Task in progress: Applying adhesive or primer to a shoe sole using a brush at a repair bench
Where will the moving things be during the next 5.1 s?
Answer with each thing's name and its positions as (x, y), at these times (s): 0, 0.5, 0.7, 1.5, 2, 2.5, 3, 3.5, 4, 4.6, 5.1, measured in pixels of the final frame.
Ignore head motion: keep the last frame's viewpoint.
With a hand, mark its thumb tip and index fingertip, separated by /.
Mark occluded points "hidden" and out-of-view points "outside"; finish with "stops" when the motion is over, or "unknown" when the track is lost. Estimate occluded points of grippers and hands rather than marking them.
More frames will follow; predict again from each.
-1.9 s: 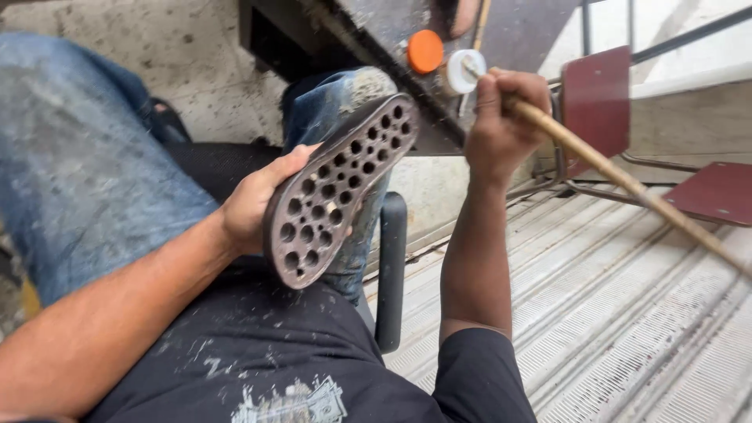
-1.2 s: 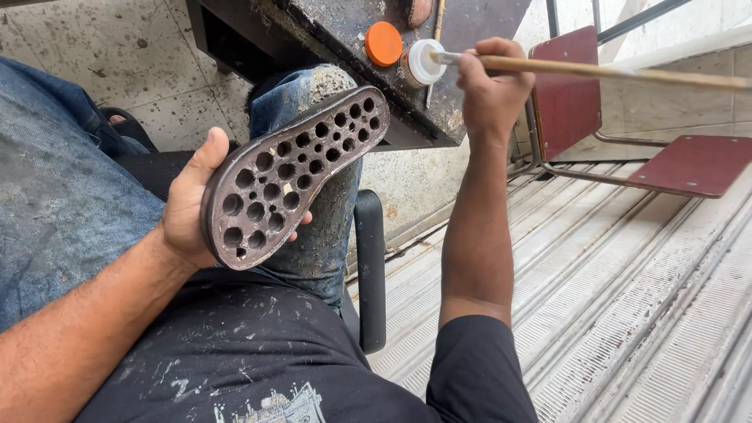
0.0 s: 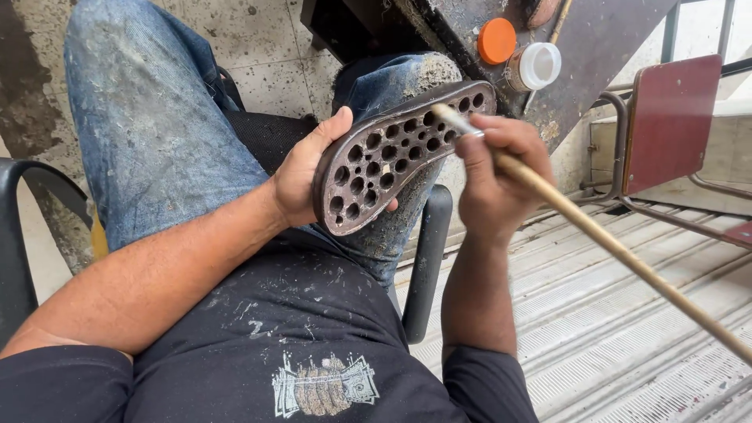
dark brown perforated shoe sole: (397, 149) (398, 138) (399, 150) (395, 134) (396, 147) (395, 157) (401, 159) (398, 146) (396, 145) (389, 140) (393, 121)
long wooden-handled brush: (593, 229) (542, 280) (616, 233) (556, 237) (526, 274) (672, 204) (656, 134) (731, 151) (747, 100) (644, 167) (506, 180)
left hand: (347, 115)/(405, 140) (349, 113)/(401, 143) (346, 113)/(402, 146) (348, 117)/(400, 142) (347, 115)/(403, 139) (345, 117)/(406, 146) (350, 127)/(400, 143) (330, 99)/(406, 136) (322, 102)/(395, 131) (323, 98)/(390, 126) (326, 95)/(380, 133)
right hand: (461, 132)/(484, 143) (389, 174)/(404, 185) (488, 115)/(499, 132) (405, 150)/(422, 165) (424, 146)/(429, 165) (541, 103)/(559, 110) (508, 121)/(519, 134) (603, 91)/(612, 90) (576, 68)/(590, 64) (629, 115)/(617, 125) (360, 166)/(375, 158)

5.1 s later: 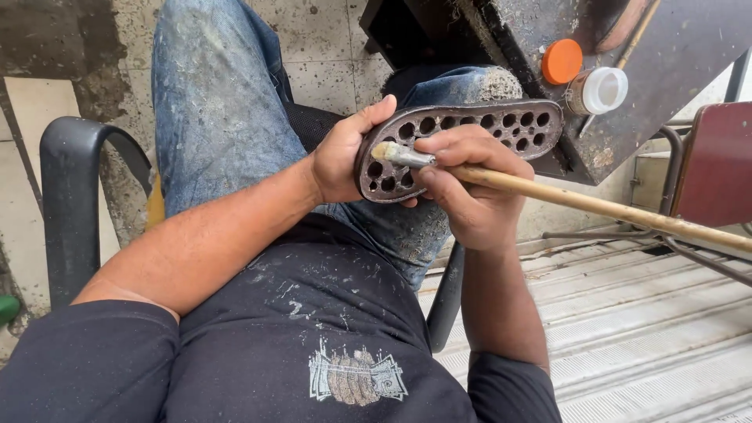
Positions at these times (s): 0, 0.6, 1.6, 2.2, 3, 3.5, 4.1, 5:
dark brown perforated shoe sole: (452, 129) (459, 130) (452, 147) (447, 147) (458, 136) (444, 116) (460, 108) (453, 112)
long wooden-handled brush: (570, 200) (573, 247) (554, 270) (535, 266) outside outside (650, 163) (625, 178)
left hand: (391, 97)/(437, 139) (395, 107)/(437, 142) (393, 111)/(438, 138) (399, 113)/(436, 133) (371, 162)/(426, 85) (396, 174)/(401, 53) (406, 165)/(414, 50) (415, 167)/(431, 51)
right hand: (421, 168)/(438, 163) (432, 154)/(445, 163) (501, 140)/(510, 155) (451, 148)/(465, 158) (649, 106)/(661, 102) (668, 102)/(680, 103) (587, 153)/(581, 137) (468, 99)/(496, 101)

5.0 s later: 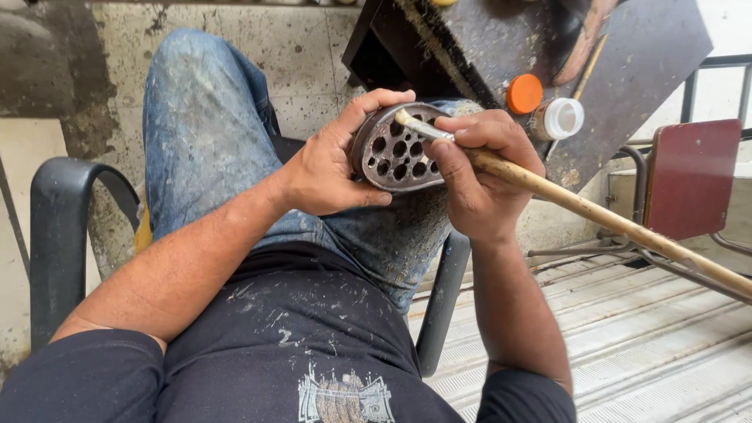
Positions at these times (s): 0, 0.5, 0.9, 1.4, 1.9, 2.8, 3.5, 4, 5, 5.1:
dark brown perforated shoe sole: (425, 148) (425, 235) (379, 257) (390, 267) (399, 249) (395, 247) (394, 252) (417, 274) (391, 242) (393, 242)
long wooden-handled brush: (578, 204) (653, 260) (614, 290) (646, 267) (621, 281) (637, 272) (656, 223) (656, 220) (615, 275) (625, 263)
left hand: (394, 199)/(403, 96) (381, 183)/(451, 145) (373, 149)/(405, 194) (405, 190)/(439, 228) (438, 190)/(451, 219) (419, 184)/(437, 201) (411, 185)/(432, 193) (436, 230)/(466, 210) (405, 173)/(434, 211) (406, 172)/(434, 209)
right hand: (437, 137)/(461, 139) (473, 159)/(506, 163) (448, 203)/(458, 205) (509, 203)/(529, 212) (472, 190)/(487, 199) (478, 199)/(489, 211) (520, 181)/(531, 191) (530, 141)/(525, 131) (462, 188)/(475, 195) (469, 192)/(483, 199)

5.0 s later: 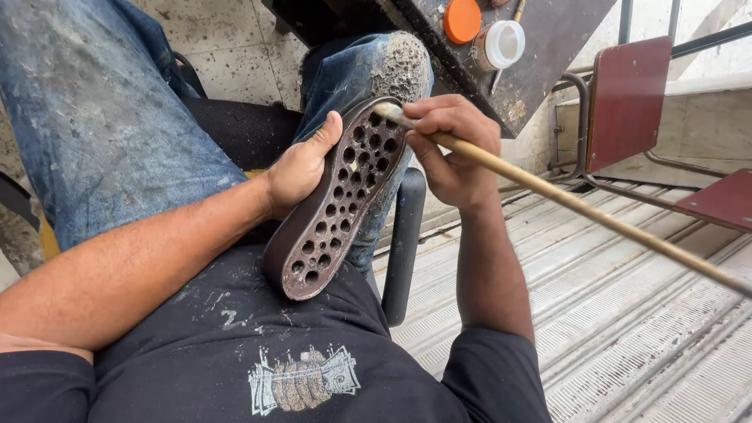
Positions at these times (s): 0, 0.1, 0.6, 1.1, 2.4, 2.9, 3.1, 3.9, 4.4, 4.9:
dark brown perforated shoe sole: (338, 200) (340, 200) (338, 202) (341, 197) (351, 167) (336, 169) (334, 170) (338, 169) stops
long wooden-handled brush: (566, 201) (575, 187) (559, 172) (572, 140) (588, 121) (536, 162) (530, 170) (520, 227) (568, 230) (553, 219)
left hand: (341, 119)/(381, 160) (341, 118)/(381, 158) (349, 121)/(385, 153) (358, 127)/(391, 147) (304, 175)/(345, 113) (295, 166)/(341, 113) (294, 164)/(341, 113) (291, 151)/(341, 115) stops
right hand: (406, 129)/(420, 135) (415, 133)/(430, 139) (391, 147)/(411, 156) (394, 173)/(414, 173) (579, 81)/(567, 83) (389, 147)/(407, 138) (386, 140)/(399, 141) (379, 163)/(384, 168) (436, 105)/(445, 117) (411, 120)/(420, 127)

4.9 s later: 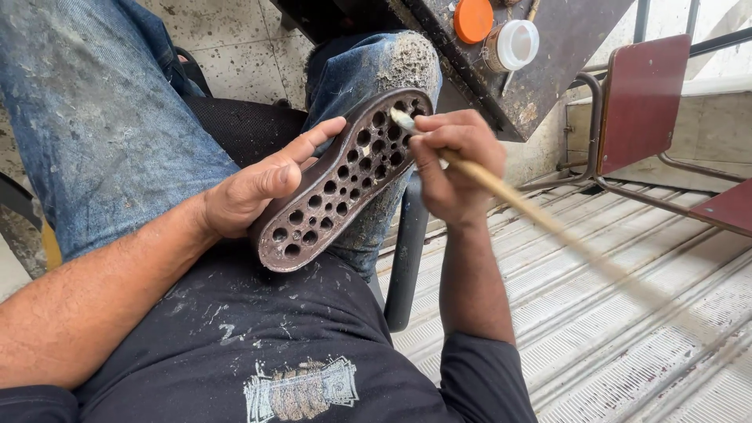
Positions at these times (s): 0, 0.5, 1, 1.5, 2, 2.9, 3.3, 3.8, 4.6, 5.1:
dark brown perforated shoe sole: (344, 180) (346, 179) (349, 179) (350, 183) (351, 181) (353, 181) (367, 157) (356, 138) (363, 128) (361, 131)
long wooden-handled brush: (566, 240) (542, 232) (549, 180) (571, 195) (530, 211) (579, 187) (703, 100) (704, 99) (533, 203) (562, 197)
left hand: (292, 172)/(345, 126) (292, 169)/(346, 126) (297, 176)/(345, 128) (307, 182)/(347, 127) (304, 181)/(347, 127) (307, 178)/(349, 127) (299, 157)/(359, 119) (270, 239)/(302, 110) (317, 193)/(305, 108) (316, 189)/(309, 111)
right hand: (419, 132)/(429, 139) (399, 154)/(407, 160) (403, 155)/(417, 159) (431, 146)/(441, 154) (413, 163)/(423, 170) (431, 167)/(439, 174) (563, 67)/(575, 55) (567, 53)/(583, 51) (396, 154)/(418, 148) (425, 104)/(438, 110)

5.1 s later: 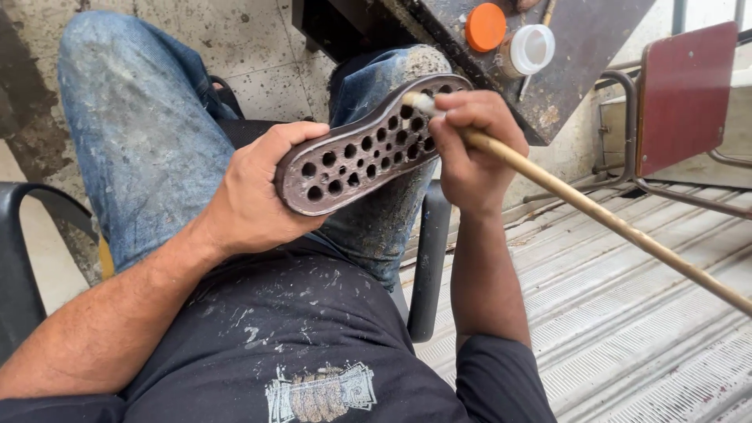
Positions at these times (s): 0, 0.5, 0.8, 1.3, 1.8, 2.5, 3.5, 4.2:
long wooden-handled brush: (580, 203) (458, 304) (526, 284) (588, 196) (623, 176) (574, 242) (634, 195) (515, 240)
left hand: (332, 202)/(323, 129) (342, 203)/(325, 135) (349, 207)/(326, 142) (346, 201)/(324, 142) (344, 201)/(322, 143) (337, 207)/(319, 136) (328, 211)/(320, 138) (348, 210)/(329, 143)
right hand: (435, 116)/(448, 121) (347, 214)/(359, 217) (382, 192)/(395, 197) (445, 135)/(460, 140) (473, 118)/(481, 132) (455, 112)/(466, 122) (491, 86)/(507, 91) (365, 211)/(379, 217)

